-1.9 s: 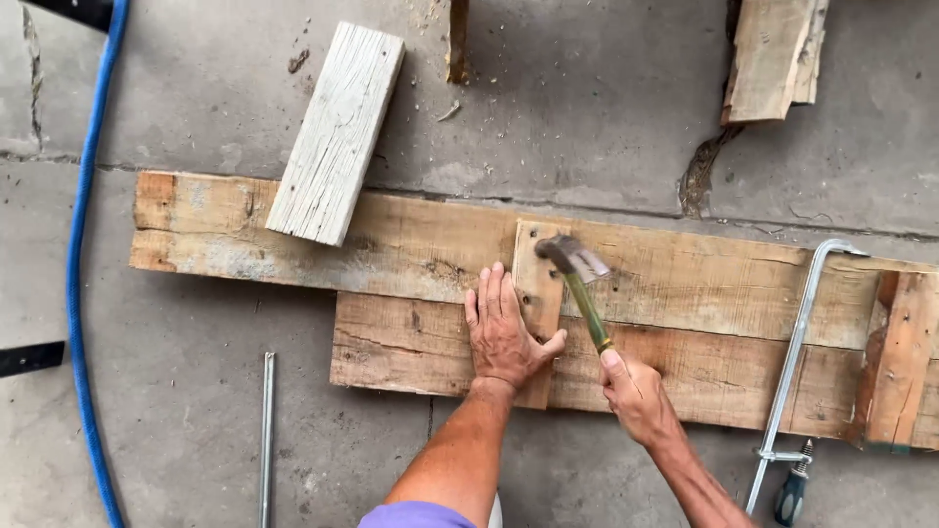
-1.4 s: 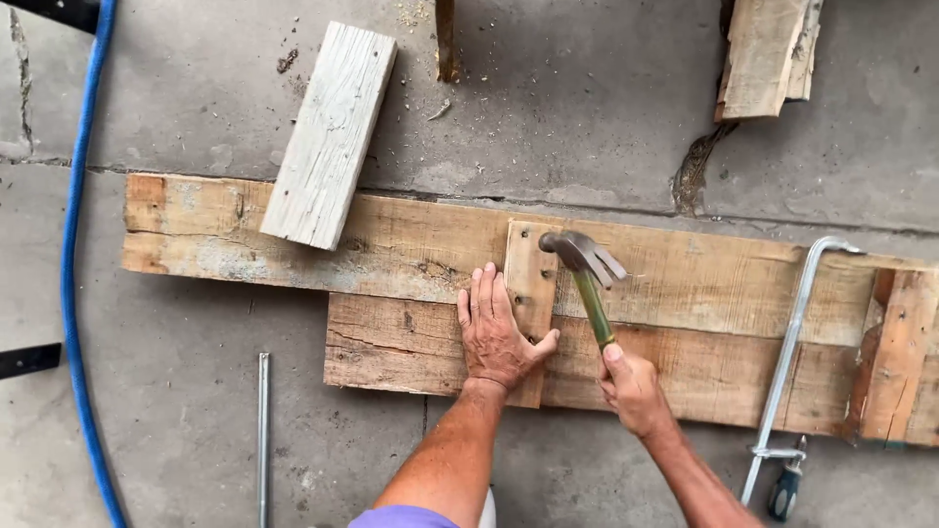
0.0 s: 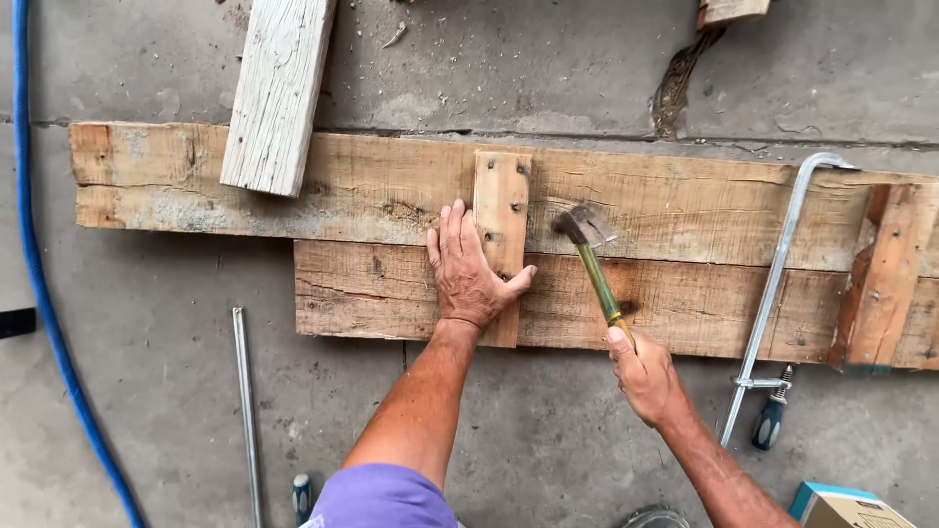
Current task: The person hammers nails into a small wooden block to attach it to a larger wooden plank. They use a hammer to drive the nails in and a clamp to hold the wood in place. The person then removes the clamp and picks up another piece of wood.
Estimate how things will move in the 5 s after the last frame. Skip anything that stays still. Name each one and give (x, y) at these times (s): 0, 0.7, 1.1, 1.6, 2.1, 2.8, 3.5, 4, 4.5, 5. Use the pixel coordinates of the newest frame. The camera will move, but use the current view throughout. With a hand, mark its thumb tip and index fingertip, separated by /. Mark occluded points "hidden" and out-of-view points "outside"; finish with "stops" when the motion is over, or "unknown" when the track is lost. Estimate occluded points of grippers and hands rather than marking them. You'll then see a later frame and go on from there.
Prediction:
claw hammer with green and yellow handle: (599, 282) (601, 274) (588, 318) (579, 264) (569, 263) (717, 344) (679, 360) (560, 273) (587, 328) (578, 343)
left hand: (533, 266)/(473, 205) (514, 288)/(449, 225) (511, 285)/(447, 225) (511, 285)/(446, 225) (512, 286)/(446, 225) (513, 285)/(447, 225) (514, 286)/(447, 225) (498, 272)/(450, 223) (491, 304)/(451, 221) (482, 329)/(448, 227)
right hand: (621, 322)/(617, 355) (613, 324)/(602, 353) (597, 387)/(576, 382) (600, 317)/(585, 338) (592, 311)/(585, 338) (658, 398)/(620, 360) (620, 401)/(595, 374) (583, 310)/(580, 347) (603, 389)/(583, 411) (591, 402)/(574, 424)

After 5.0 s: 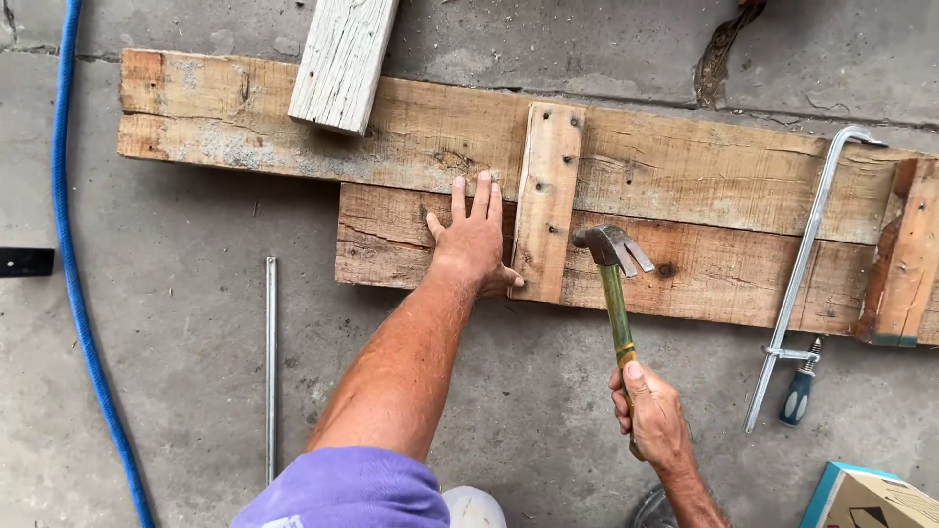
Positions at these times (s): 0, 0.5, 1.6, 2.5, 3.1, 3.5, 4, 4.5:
claw hammer with green and yellow handle: (616, 308) (653, 306) (729, 270) (606, 289) (610, 278) (624, 288) (576, 349) (579, 351)
left hand: (524, 287)/(493, 186) (530, 259)/(495, 183) (530, 260)/(494, 184) (528, 257)/(492, 183) (524, 254)/(494, 184) (527, 246)/(497, 184) stops
right hand: (632, 365)/(612, 391) (664, 377)/(628, 385) (720, 342)/(668, 348) (621, 332)/(621, 362) (616, 321)/(605, 355) (640, 330)/(611, 354) (583, 393)/(588, 419) (584, 392)/(588, 417)

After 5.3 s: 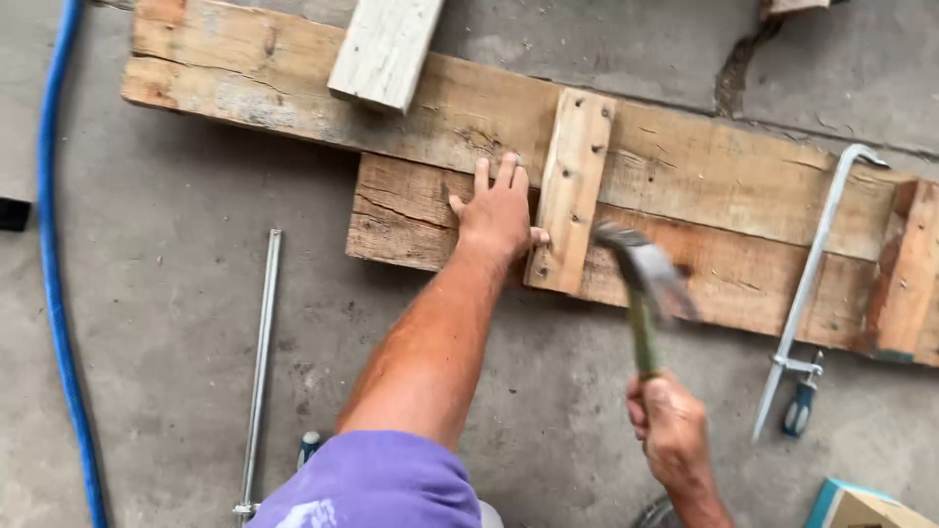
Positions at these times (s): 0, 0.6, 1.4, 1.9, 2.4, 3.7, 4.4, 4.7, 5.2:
claw hammer with green and yellow handle: (644, 331) (655, 322) (684, 205) (630, 384) (685, 192) (687, 168) (688, 187) (691, 204) (681, 183)
left hand: (551, 238)/(519, 166) (553, 227)/(521, 153) (531, 132)/(505, 65) (531, 128)/(506, 62) (529, 128)/(504, 64) (526, 128)/(503, 69) stops
right hand: (653, 379)/(628, 397) (647, 382)/(629, 378) (703, 194)/(700, 188) (667, 456)/(680, 453) (674, 267)/(677, 292) (692, 229)/(683, 253) (698, 246)/(675, 266) (742, 303)/(727, 253) (791, 177)/(763, 187)

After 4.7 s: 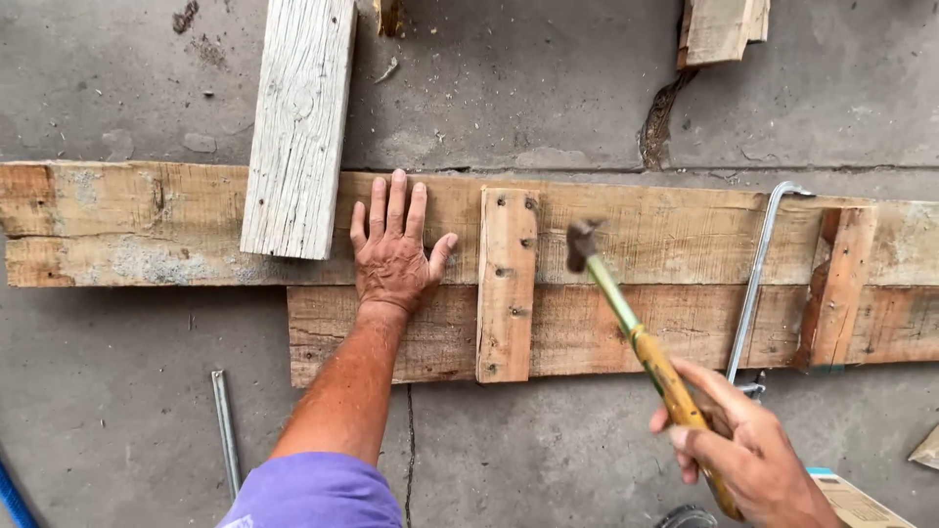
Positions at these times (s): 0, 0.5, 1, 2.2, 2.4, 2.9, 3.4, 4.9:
claw hammer with green and yellow handle: (624, 315) (607, 331) (589, 223) (608, 292) (609, 223) (566, 342) (696, 392) (622, 239)
right hand: (676, 433)/(661, 364) (705, 341)/(682, 337) (639, 100)/(659, 95) (739, 322)/(719, 338) (722, 108)/(693, 156) (641, 440)/(611, 434) (875, 488)/outside (737, 61)/(701, 115)

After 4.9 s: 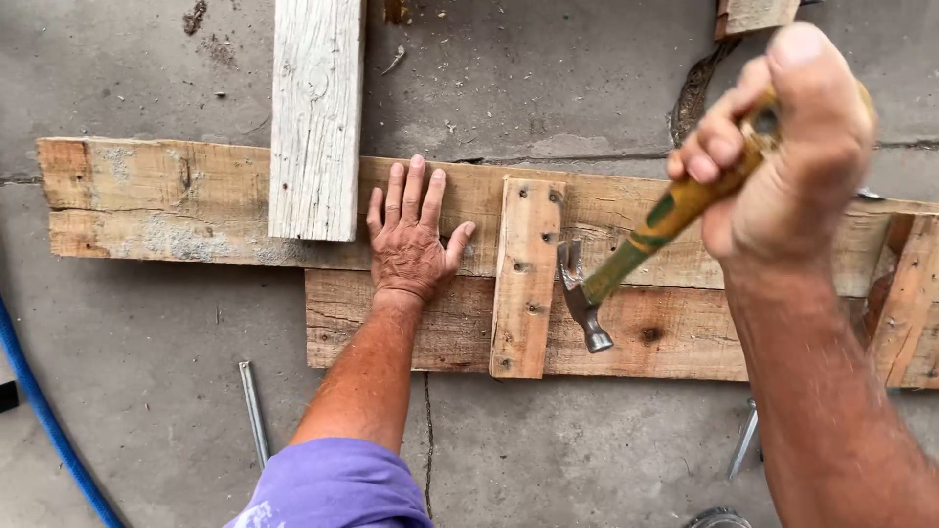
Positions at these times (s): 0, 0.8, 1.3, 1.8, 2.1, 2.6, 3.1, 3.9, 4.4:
claw hammer with green and yellow handle: (646, 242) (567, 193) (552, 231) (692, 459) (706, 438) (706, 382) (720, 342) (732, 306) (732, 306)
bent rusty nail: hidden hidden hidden (601, 355) (616, 342) (640, 322) (640, 322) (653, 324) hidden
right hand: (790, 40)/(743, 105) (651, 98)/(605, 127) (677, 224)/(635, 224) outside (838, 442)/(780, 444) (797, 366)/(747, 378) unknown

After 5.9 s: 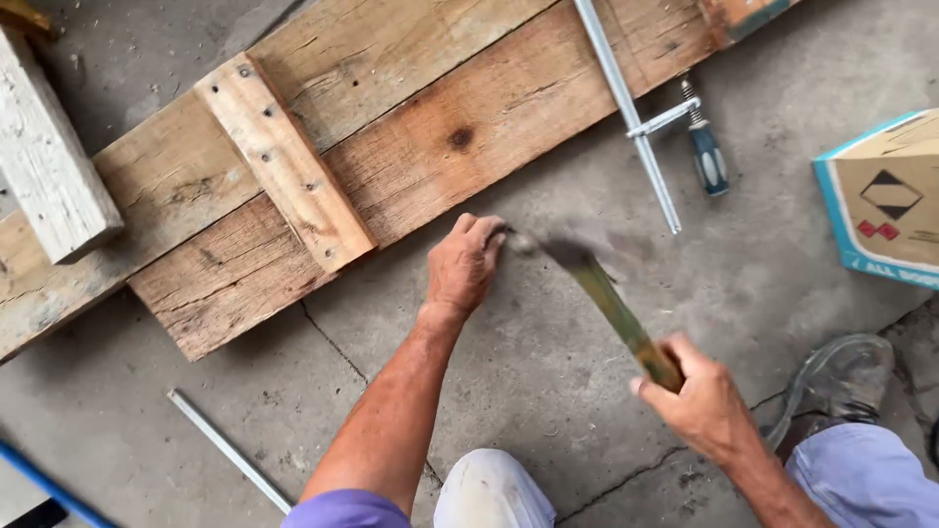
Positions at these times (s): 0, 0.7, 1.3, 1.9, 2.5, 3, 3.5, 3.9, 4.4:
claw hammer with green and yellow handle: (613, 308) (624, 370) (625, 367) (591, 308) (591, 286) (589, 335) (594, 363) (637, 363) (633, 337)
bent rusty nail: (508, 230) (536, 246) (537, 242) (532, 238) (535, 234) (535, 239) hidden hidden hidden
left hand: (494, 235)/(490, 228) (517, 252)/(513, 253) (521, 246)/(512, 249) (520, 240)/(510, 246) (520, 239)/(511, 245) (521, 244)/(511, 247) (581, 259)/(568, 253) (593, 253)/(570, 247) (594, 249)/(575, 244)
right hand: (637, 368)/(656, 358) (612, 398)/(633, 419) (609, 399)/(628, 415) (598, 328)/(593, 356) (598, 309)/(595, 340) (590, 361)/(601, 373) (596, 394)/(618, 389) (638, 391)/(643, 421) (638, 354)/(630, 389)

